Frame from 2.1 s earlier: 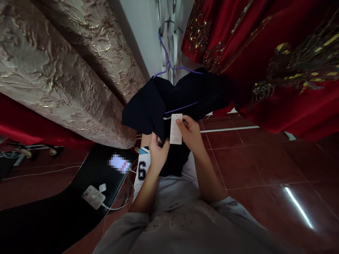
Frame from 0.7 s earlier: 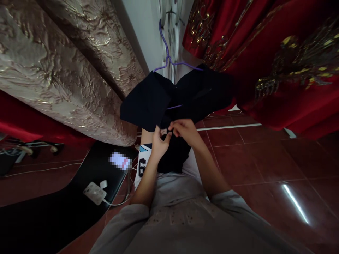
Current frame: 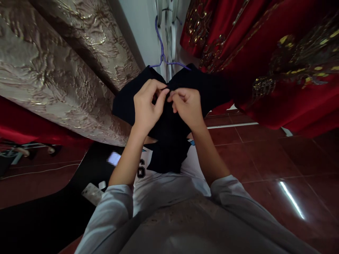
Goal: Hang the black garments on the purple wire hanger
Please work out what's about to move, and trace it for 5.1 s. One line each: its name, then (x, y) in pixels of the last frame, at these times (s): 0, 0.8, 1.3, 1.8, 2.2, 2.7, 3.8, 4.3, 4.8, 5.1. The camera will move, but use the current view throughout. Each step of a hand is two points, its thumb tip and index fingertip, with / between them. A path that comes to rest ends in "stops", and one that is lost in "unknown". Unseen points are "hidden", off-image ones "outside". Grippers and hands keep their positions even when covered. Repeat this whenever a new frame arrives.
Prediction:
black garment: (169, 116) (178, 123) (176, 124) (172, 140) (172, 144) (167, 132) (169, 127) (181, 116) (179, 109) (182, 98)
purple wire hanger: (164, 59) (164, 59) (164, 59) (164, 59) (164, 59) (164, 59) (160, 57) (161, 54) (163, 54) (150, 49)
left hand: (168, 90)/(165, 90) (163, 115)/(163, 116) (167, 106)/(169, 108) (172, 113)/(172, 113) (174, 129)/(173, 136) (135, 129)/(135, 132) (126, 80)/(131, 74) (123, 74)/(124, 73) (134, 75)/(131, 82) (140, 83)/(142, 79)
right hand: (168, 94)/(169, 105) (199, 117)/(194, 120) (186, 102)/(201, 83) unknown

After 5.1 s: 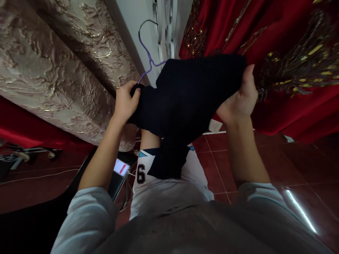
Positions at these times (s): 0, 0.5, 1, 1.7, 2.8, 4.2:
black garment: (180, 106) (162, 147) (160, 121) (163, 122) (169, 119) (167, 114)
purple wire hanger: (151, 63) (140, 121) (187, 69) (172, 70) stops
left hand: (142, 91)/(143, 88) (154, 96)/(150, 112) (132, 104)/(137, 104) (143, 126)/(139, 122) (169, 135)/(169, 135) (172, 135)/(175, 129)
right hand: (246, 62)/(210, 61) (176, 118)/(175, 96) (196, 110)/(208, 89) (178, 118)/(185, 112) (172, 122)/(172, 128) (179, 80)/(177, 92)

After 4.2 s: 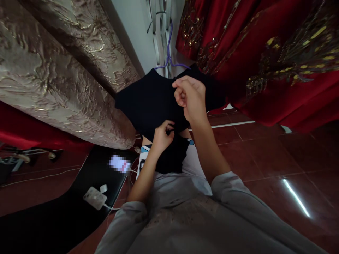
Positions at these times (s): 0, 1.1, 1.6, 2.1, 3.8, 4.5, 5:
black garment: (165, 109) (173, 108) (169, 113) hidden (174, 141) (162, 126) (168, 132)
left hand: (171, 131)/(174, 125) (119, 94)/(124, 102) (120, 102)/(125, 108) unknown
right hand: (177, 73)/(175, 86) (165, 119)/(168, 124) (181, 121)/(181, 125) (171, 125)/(172, 112) (188, 138)/(177, 121) (176, 105)/(182, 109) (186, 109)/(183, 101)

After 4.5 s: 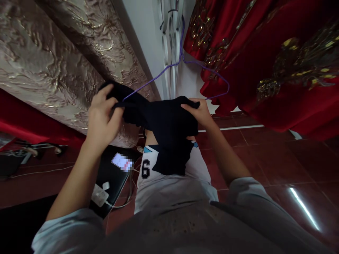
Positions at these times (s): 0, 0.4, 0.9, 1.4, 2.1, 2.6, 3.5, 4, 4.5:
black garment: (167, 127) (173, 133) (189, 118) (185, 111) (192, 99) (174, 125) (170, 131) (162, 140) (173, 106)
purple wire hanger: (181, 59) (179, 61) (178, 57) (180, 59) (198, 19) (172, 63) (151, 90) (134, 110) (154, 52)
left hand: (125, 106)/(124, 112) (153, 83)/(157, 81) (139, 76)/(138, 74) (143, 82)/(141, 90) (153, 75)/(154, 70) (181, 101)/(167, 74) (165, 99)/(167, 88) (135, 115)/(137, 115) (162, 127)/(173, 114)
right hand: (182, 105)/(188, 110) (192, 110)/(190, 102) (243, 82)/(237, 92) (238, 75)/(222, 86) (239, 87)/(234, 100) (171, 123)/(174, 125) (162, 168)/(165, 159) (189, 111)/(184, 115) (223, 51)/(219, 65)

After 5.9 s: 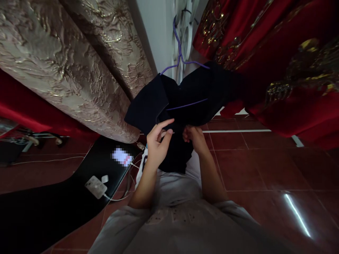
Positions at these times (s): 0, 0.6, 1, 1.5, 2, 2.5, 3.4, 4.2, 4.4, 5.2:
black garment: (175, 113) (180, 115) (177, 117) (177, 117) (174, 116) (179, 119) (186, 111) (184, 142) (180, 144) (172, 131)
left hand: (173, 130)/(174, 120) (170, 130)/(166, 117) (160, 133)/(154, 129) (172, 131)/(172, 131) (174, 129)/(175, 131) (173, 107)/(171, 98) (141, 110)/(144, 115) (177, 114)/(180, 116) (170, 123)/(173, 134) (132, 126)/(134, 122)
right hand: (187, 127)/(185, 133) (178, 122)/(179, 133) (176, 126)/(182, 139) (172, 127)/(172, 138) (182, 109)/(178, 116) (176, 85)/(173, 100) (171, 121)/(169, 129) (168, 134)/(167, 133) (174, 133)/(173, 132) (184, 100)/(185, 107)

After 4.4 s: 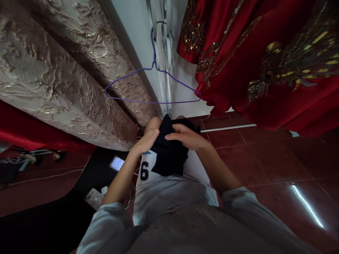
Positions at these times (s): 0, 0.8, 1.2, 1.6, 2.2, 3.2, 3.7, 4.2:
black garment: (172, 148) (165, 136) (166, 128) (165, 132) (166, 129) (174, 122) (178, 120) (179, 112)
purple wire hanger: (155, 66) (155, 66) (155, 66) (155, 66) (156, 68) (159, 67) (157, 67) (162, 67)
left hand: (160, 129)/(166, 138) (126, 134)/(127, 131) (113, 109)/(116, 112) (117, 116)/(117, 124) (113, 105)/(114, 110) (130, 91)/(133, 88) (146, 80)/(148, 80) (140, 86)/(139, 97)
right hand: (164, 138)/(164, 137) (173, 105)/(175, 112) (180, 104)/(188, 111) (179, 105)/(186, 112) (180, 106)/(187, 113) (214, 91)/(215, 90) unknown

